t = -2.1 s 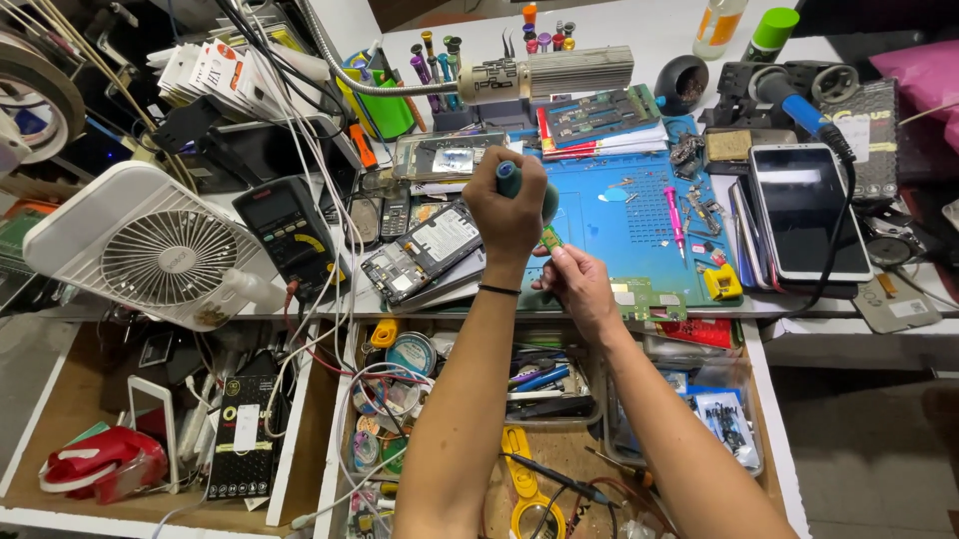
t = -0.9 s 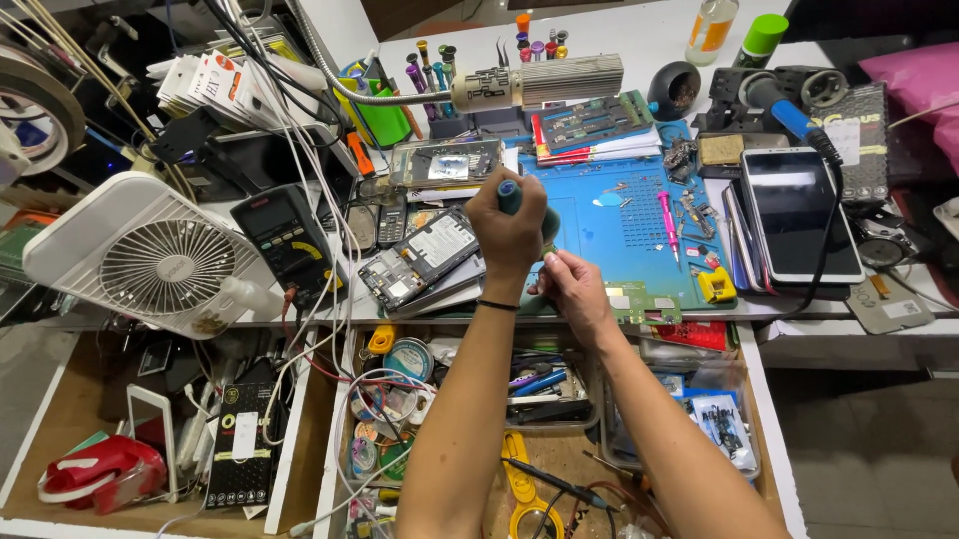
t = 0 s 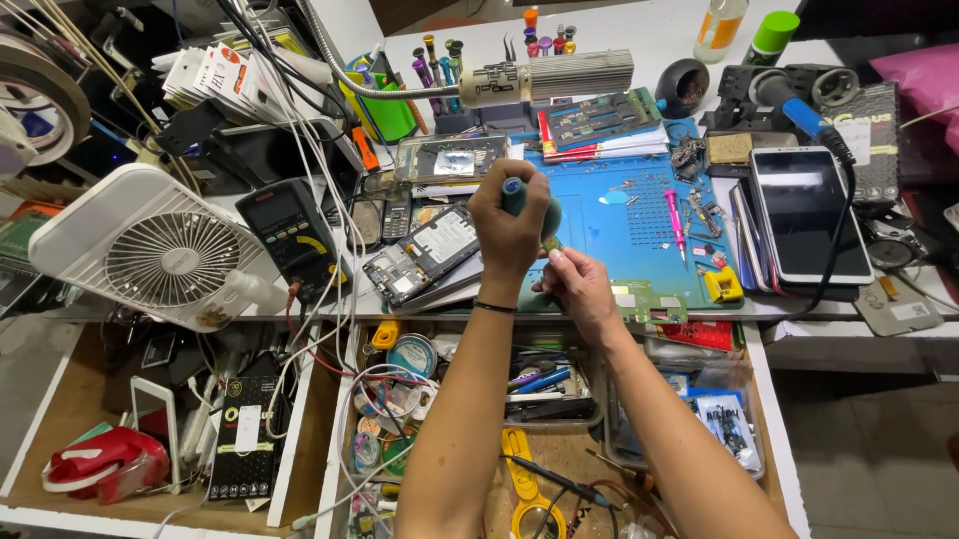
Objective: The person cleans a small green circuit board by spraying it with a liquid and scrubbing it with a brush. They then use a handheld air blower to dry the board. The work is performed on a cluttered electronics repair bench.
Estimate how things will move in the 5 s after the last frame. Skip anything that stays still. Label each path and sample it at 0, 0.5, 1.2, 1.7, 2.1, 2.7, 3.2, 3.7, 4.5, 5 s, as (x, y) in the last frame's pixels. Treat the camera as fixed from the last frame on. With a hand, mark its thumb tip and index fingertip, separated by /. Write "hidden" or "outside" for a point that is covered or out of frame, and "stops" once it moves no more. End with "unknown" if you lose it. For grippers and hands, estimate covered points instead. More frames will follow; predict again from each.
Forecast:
teal rubber air blower: (524, 202) (538, 191) (531, 211) (524, 201) (516, 187) (521, 208) (519, 202) (510, 186) (533, 230) (533, 242)
left hand: (540, 173)/(537, 188) (555, 160)/(551, 190) (550, 185)/(541, 217) (539, 171)/(538, 195) (527, 155)/(530, 166) (534, 181)/(530, 212) (533, 173)/(533, 180) (520, 155)/(517, 188) (556, 235)/(562, 225) (552, 245)/(557, 245)

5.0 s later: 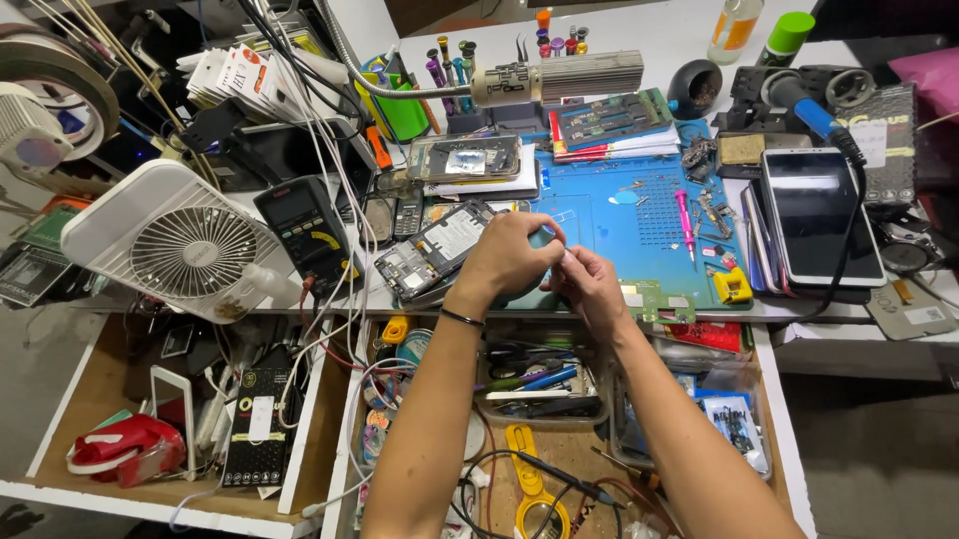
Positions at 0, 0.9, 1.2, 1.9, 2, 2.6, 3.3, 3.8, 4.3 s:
teal rubber air blower: (541, 240) (538, 208) (535, 210) (527, 190) (538, 187) (547, 211) (524, 186) (545, 208) (523, 194)
left hand: (559, 243)/(565, 244) (561, 186)/(555, 191) (552, 182)/(544, 206) (535, 161)/(530, 191) (550, 157)/(549, 174) (566, 185)/(560, 204) (535, 151)/(533, 181) (564, 180)/(555, 208) (537, 162)/(534, 183)

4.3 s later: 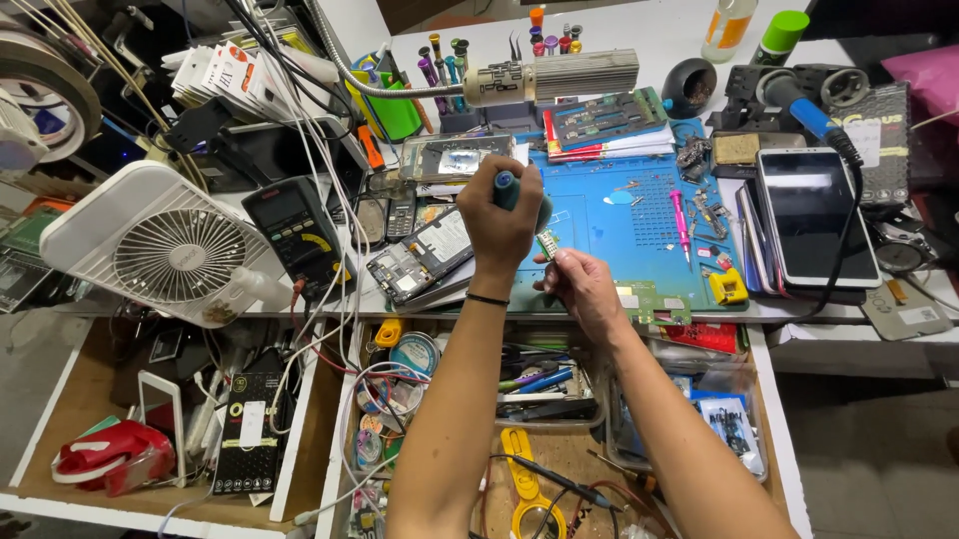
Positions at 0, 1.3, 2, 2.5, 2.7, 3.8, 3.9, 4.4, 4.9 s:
teal rubber air blower: (515, 196) (517, 190) (544, 209) (509, 202) (518, 190) (519, 189) (529, 187) (540, 208) (513, 185)
left hand: (529, 164)/(526, 185) (529, 157)/(527, 187) (568, 185)/(562, 189) (518, 171)/(515, 203) (529, 158)/(527, 184) (528, 159)/(524, 192) (544, 155)/(542, 170) (561, 183)/(556, 200) (521, 154)/(519, 188)

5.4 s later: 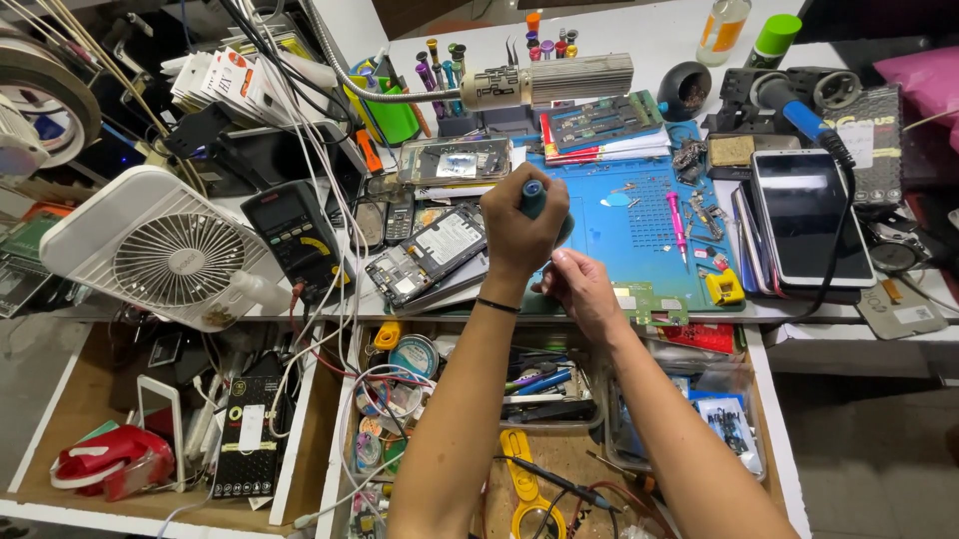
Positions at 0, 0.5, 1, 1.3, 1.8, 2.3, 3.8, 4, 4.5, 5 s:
teal rubber air blower: (538, 207) (518, 189) (532, 201) (541, 211) (536, 191) (548, 193) (513, 194) (537, 204) (527, 197) (525, 205)
left hand: (559, 180)/(550, 200) (527, 157)/(526, 175) (546, 170)/(538, 199) (563, 187)/(553, 201) (552, 163)/(542, 192) (562, 165)/(555, 195) (519, 162)/(517, 197) (556, 173)/(550, 186) (543, 168)/(538, 196) (539, 172)/(532, 208)

